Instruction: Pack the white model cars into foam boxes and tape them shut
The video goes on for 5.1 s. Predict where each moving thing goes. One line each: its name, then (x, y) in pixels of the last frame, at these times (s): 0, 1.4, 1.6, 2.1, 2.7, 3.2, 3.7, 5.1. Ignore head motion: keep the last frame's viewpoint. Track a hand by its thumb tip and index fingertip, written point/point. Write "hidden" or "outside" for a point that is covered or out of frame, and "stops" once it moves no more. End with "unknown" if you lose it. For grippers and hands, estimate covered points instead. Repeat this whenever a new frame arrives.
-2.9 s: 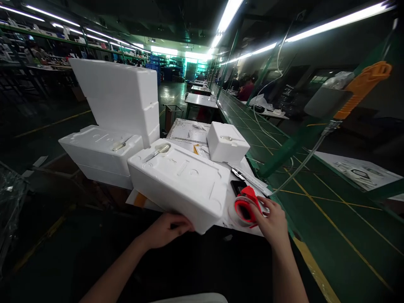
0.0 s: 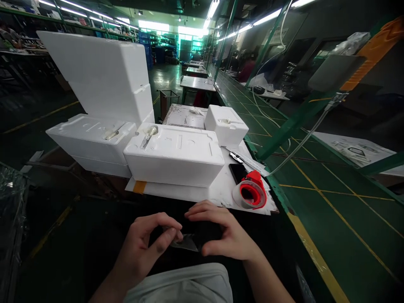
strip of clear tape: (187, 242) (178, 210) (177, 211) (172, 209) (172, 207) (174, 209) (173, 212) (168, 198)
left hand: (175, 227)/(181, 233) (155, 218)/(158, 200) (154, 217)/(156, 200) (155, 210)/(153, 197) (157, 204)/(151, 194) (159, 205)/(158, 205) (157, 206)/(156, 205) (154, 193)/(154, 191)
right hand: (202, 256)/(190, 221) (192, 222)/(192, 218) (190, 221)/(190, 217) (186, 217)/(184, 216) (186, 210)/(183, 210) (188, 211)/(186, 211) (186, 216)/(184, 215) (184, 200)/(181, 200)

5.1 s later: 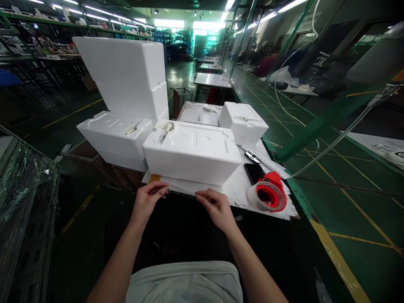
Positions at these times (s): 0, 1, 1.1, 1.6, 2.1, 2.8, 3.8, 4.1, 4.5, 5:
strip of clear tape: (182, 192) (184, 185) (184, 185) (185, 185) (184, 180) (185, 180) (185, 181) (189, 178) stops
left hand: (169, 186)/(169, 184) (171, 181)/(168, 174) (171, 180)/(169, 177) (172, 180)/(165, 179) (171, 176)/(164, 178) (170, 177)/(163, 181) (173, 180)/(172, 182) (183, 182)/(188, 179) (179, 180)/(184, 178) (194, 190)/(202, 183)
right hand: (197, 195)/(194, 195) (198, 188)/(195, 187) (198, 189)/(195, 187) (198, 186)/(206, 184) (200, 181)/(207, 189) (200, 182)/(206, 192) (200, 184)/(200, 189) (196, 186)/(192, 181) (204, 186)/(199, 182) (204, 182)/(204, 181)

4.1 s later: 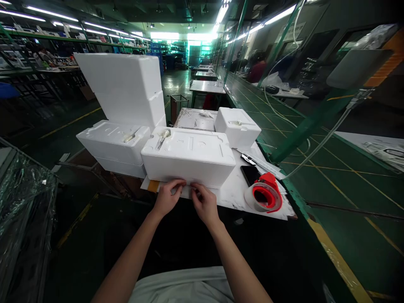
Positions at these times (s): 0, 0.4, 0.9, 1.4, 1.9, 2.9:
left hand: (181, 186)/(186, 183) (177, 185)/(182, 183) (193, 195)/(200, 187) (194, 199)/(202, 191) (203, 203)/(205, 190) (210, 201)/(212, 186)
right hand: (194, 190)/(190, 186) (202, 189)/(197, 186) (202, 186)/(202, 184) (201, 184)/(199, 186) (204, 183)/(203, 185) (223, 173)/(229, 171)

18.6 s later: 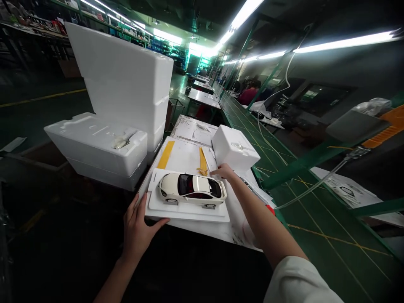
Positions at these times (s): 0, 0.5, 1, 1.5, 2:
white sticker sheet: (211, 162) (164, 217) (131, 244) (124, 230) (121, 232)
left hand: (164, 214)/(148, 194) (156, 253)/(154, 237) (168, 246)/(164, 247) (170, 253)/(171, 250) (173, 263)/(174, 256)
right hand: (212, 163)/(214, 166) (194, 242)/(192, 217) (180, 259)/(173, 247) (182, 256)/(177, 244) (179, 265)/(173, 260)

